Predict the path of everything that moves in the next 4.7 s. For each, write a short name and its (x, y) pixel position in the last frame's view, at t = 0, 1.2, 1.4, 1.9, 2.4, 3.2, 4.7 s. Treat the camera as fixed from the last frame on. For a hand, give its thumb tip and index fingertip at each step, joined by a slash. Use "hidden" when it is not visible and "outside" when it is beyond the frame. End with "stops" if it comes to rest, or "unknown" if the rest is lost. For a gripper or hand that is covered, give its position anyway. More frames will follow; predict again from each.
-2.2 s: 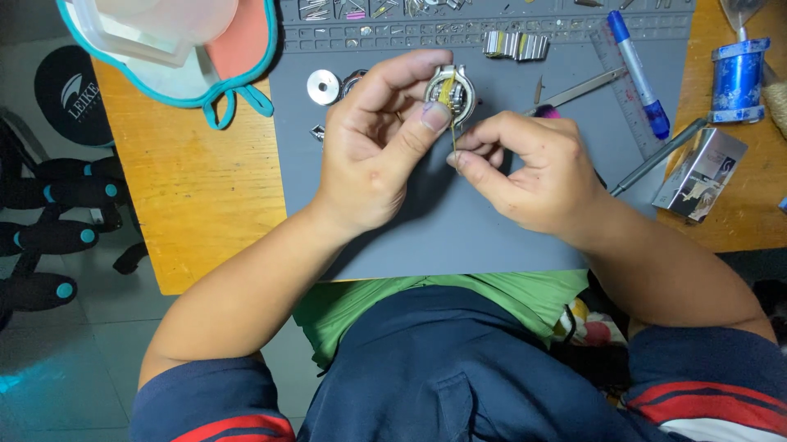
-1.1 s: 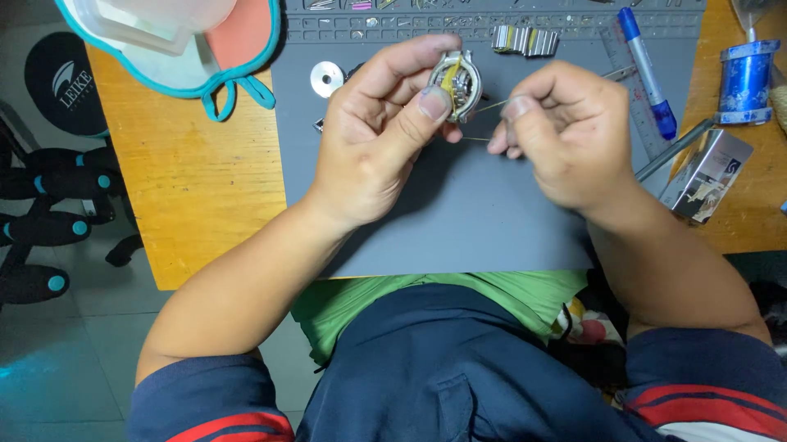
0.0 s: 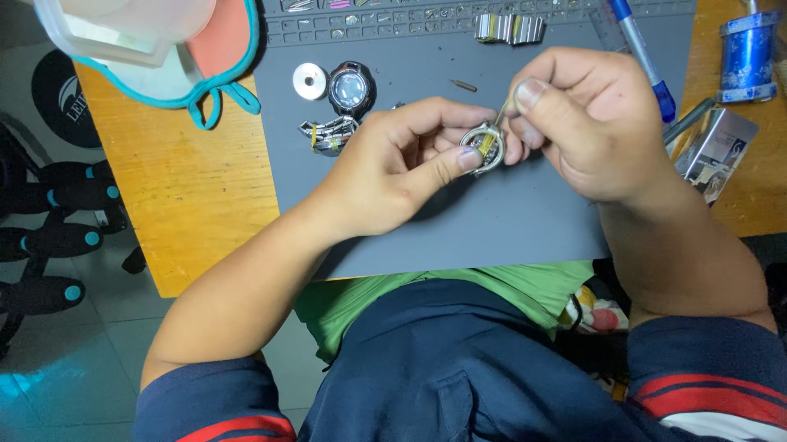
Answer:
silver watch case with bundled metal strap: (483, 147) (460, 105) (457, 103) (447, 95) (476, 139) (472, 137) (457, 108)
yellow rubber band: (505, 107) (467, 139) (465, 138) (455, 130) (493, 120) (493, 141) (474, 115)
left hand: (474, 157)/(491, 119) (456, 130)/(454, 81) (452, 126)/(452, 78) (434, 110)/(437, 65) (459, 143)/(479, 101) (453, 144)/(473, 98) (457, 127)/(457, 90)
right hand: (519, 87)/(513, 117) (481, 151)/(478, 148) (476, 148)/(470, 147) (468, 134)/(466, 136) (523, 94)/(522, 53) (502, 117)/(509, 64) (481, 133)/(531, 135)

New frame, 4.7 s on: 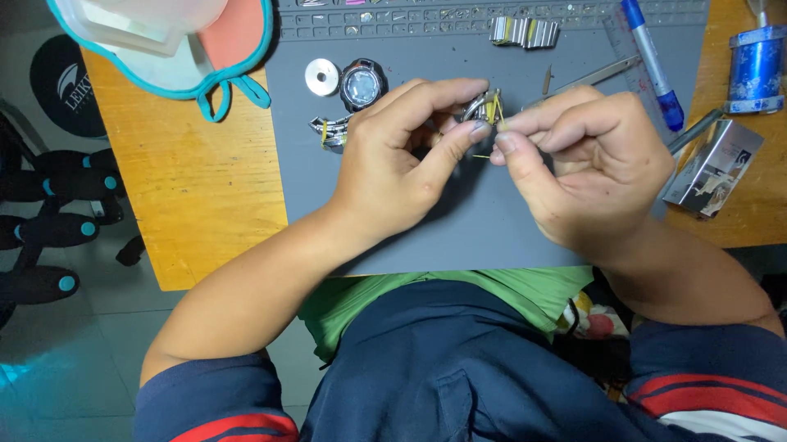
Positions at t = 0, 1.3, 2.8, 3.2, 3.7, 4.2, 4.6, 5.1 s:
silver watch case with bundled metal strap: (481, 108) (470, 116) (479, 134) (460, 111) (472, 130) (469, 123) (473, 127) (476, 108)
yellow rubber band: (498, 115) (473, 148) (489, 129) (501, 106) (524, 133) (521, 121) (529, 143) (542, 111)
left hand: (479, 127)/(482, 90) (448, 115)/(474, 82) (484, 149)/(496, 118) (467, 121)/(480, 94) (477, 136)/(493, 115) (471, 126)/(488, 104) (472, 145)/(498, 95) (477, 136)/(490, 73)
right hand: (503, 134)/(557, 137) (483, 210)/(494, 199) (469, 172)/(457, 172) (486, 161)/(508, 139) (501, 233)/(513, 216) (517, 219)/(519, 204) (659, 147)/(650, 98) (638, 194)/(648, 11)

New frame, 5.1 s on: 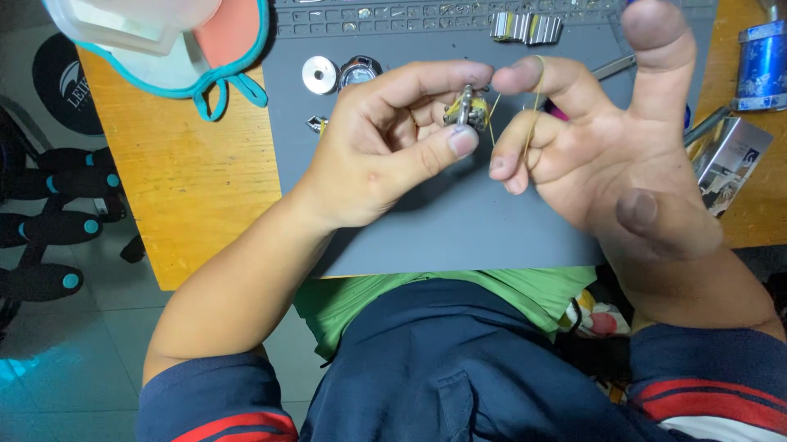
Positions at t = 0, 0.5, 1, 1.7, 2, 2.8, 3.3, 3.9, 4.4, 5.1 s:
silver watch case with bundled metal strap: (467, 112) (485, 123) (484, 130) (476, 121) (469, 118) (462, 132) (456, 120) (479, 228) (478, 234) (477, 237)
yellow rubber band: (532, 115) (532, 107) (515, 112) (516, 102) (495, 92) (517, 135) (511, 123) (502, 239) (495, 229) (497, 226)
left hand: (468, 140)/(482, 75) (471, 141)/(486, 90) (473, 144)/(466, 113) (480, 137)/(461, 105) (477, 135)/(457, 111) (470, 142)/(472, 110) (467, 135)/(462, 105) (483, 233)/(488, 223) (468, 236)/(501, 217) (481, 241)/(494, 229)
right hand: (628, 201)/(641, 13) (589, 194)/(606, 28) (584, 226)/outside (635, 194)/outside (645, 180)/(603, 10) (524, 188)/(539, 94) (534, 162)/(522, 97) (469, 188)/(437, 125) (604, 244)/(487, 109) (456, 156)/(427, 119)

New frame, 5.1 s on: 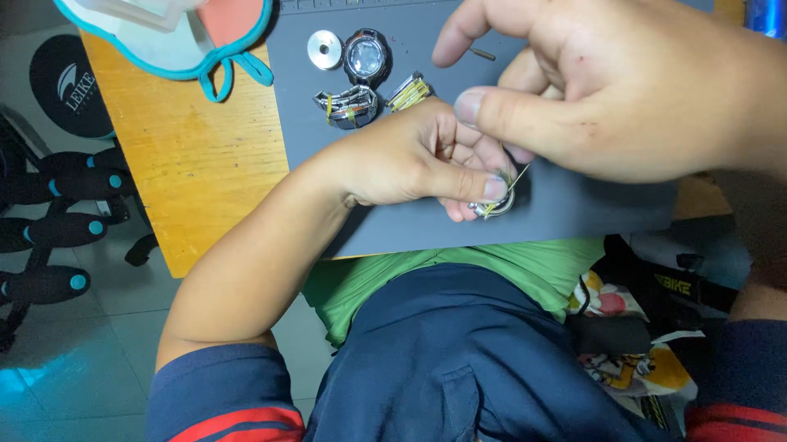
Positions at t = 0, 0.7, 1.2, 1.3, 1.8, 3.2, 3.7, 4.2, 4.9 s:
silver watch case with bundled metal strap: (494, 196) (485, 155) (493, 117) (492, 106) (495, 83) (505, 84) (500, 65) (498, 56) (500, 66)
yellow rubber band: (516, 178) (500, 133) (506, 77) (508, 69) (499, 78) (505, 70) (499, 48) (503, 43) (505, 62)
left hand: (500, 198)/(510, 189) (475, 153)/(504, 134) (483, 110)/(512, 72) (483, 98)/(508, 69) (483, 80)/(495, 43) (490, 107)/(508, 48) (488, 89)/(493, 33) (500, 101)/(495, 26) (502, 104)/(494, 32)
right hand: (474, 107)/(443, 75) (600, 162)/(541, 1) (572, 162)/outside (551, 168)/outside (478, 119)/outside (495, 119)/(612, 16) (504, 117)/(642, 2) (499, 123)/(607, 46) (489, 134)/(538, 107)

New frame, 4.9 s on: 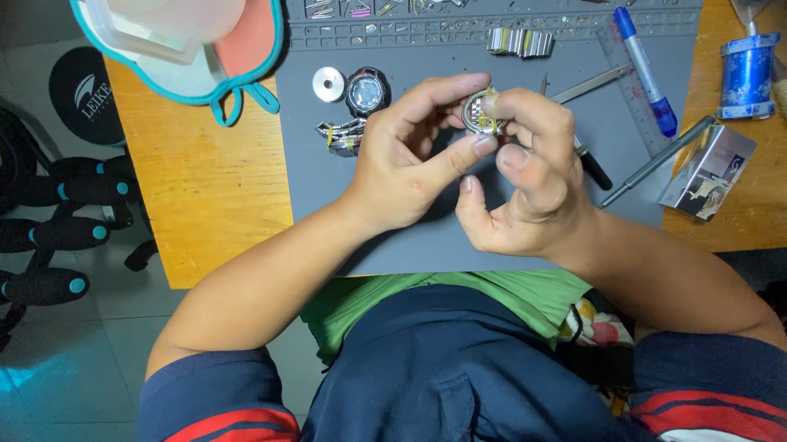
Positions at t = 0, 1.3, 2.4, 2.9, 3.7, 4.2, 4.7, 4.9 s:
silver watch case with bundled metal strap: (484, 112) (458, 78) (469, 93) (464, 85) (491, 104) (492, 109) (459, 87) (439, 71)
yellow rubber band: (489, 108) (454, 76) (467, 91) (460, 84) (489, 111) (488, 113) (453, 88) (435, 71)
left hand: (487, 144)/(481, 79) (454, 105)/(457, 54) (466, 116)/(466, 69) (459, 109)/(458, 63) (467, 115)/(487, 93) (466, 122)/(479, 94) (438, 62)/(471, 65) (412, 46)/(449, 51)
right hand: (475, 170)/(511, 156) (448, 202)/(536, 147) (529, 122)/(604, 20) (528, 113)/(569, 31) (484, 112)/(501, 82) (487, 129)/(510, 84) (573, 61)/(578, 68) (596, 43)/(605, 48)

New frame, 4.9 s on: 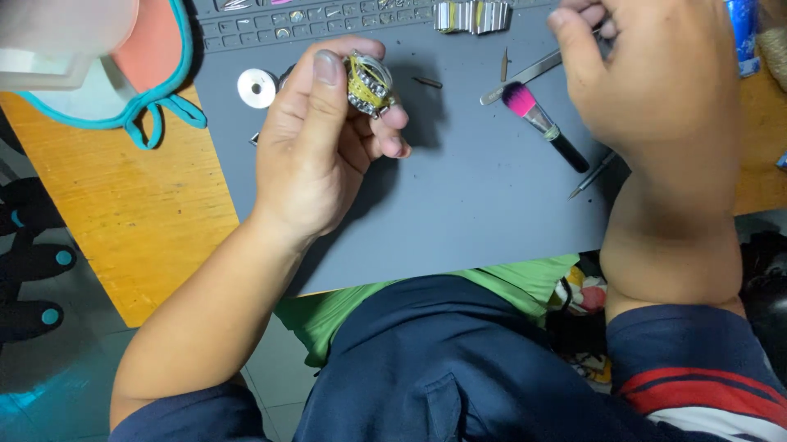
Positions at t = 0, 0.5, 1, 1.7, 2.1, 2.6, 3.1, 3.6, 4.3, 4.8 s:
silver watch case with bundled metal strap: (369, 83) (409, 116) (452, 117) (428, 93) (410, 88) (428, 96) (446, 110) (439, 104) (439, 117) (447, 134)
yellow rubber band: (364, 85) (403, 119) (451, 118) (428, 91) (412, 88) (433, 96) (452, 111) (443, 104) (445, 117) (452, 134)
slim metal screwdriver: (598, 169) (598, 169) (615, 169) (482, 109) (494, 116) (473, 110) (483, 110) (479, 121) (478, 141) (481, 152)
left hand: (328, 60)/(380, 57) (381, 83)/(418, 94) (435, 100)/(475, 96) (413, 93)/(449, 82) (396, 94)/(429, 74) (424, 114)/(437, 82) (452, 133)/(447, 87) (431, 112)/(449, 89) (430, 128)/(449, 105) (441, 149)/(453, 120)
right hand: (558, 22)/(568, 27) (661, 143)/(650, 115) (612, 173)/(611, 166) (490, 112)/(486, 96) (510, 112)/(480, 91) (491, 122)/(484, 97) (494, 111)/(495, 101) (484, 113)/(485, 109) (480, 133)/(481, 127) (490, 140)/(487, 139)

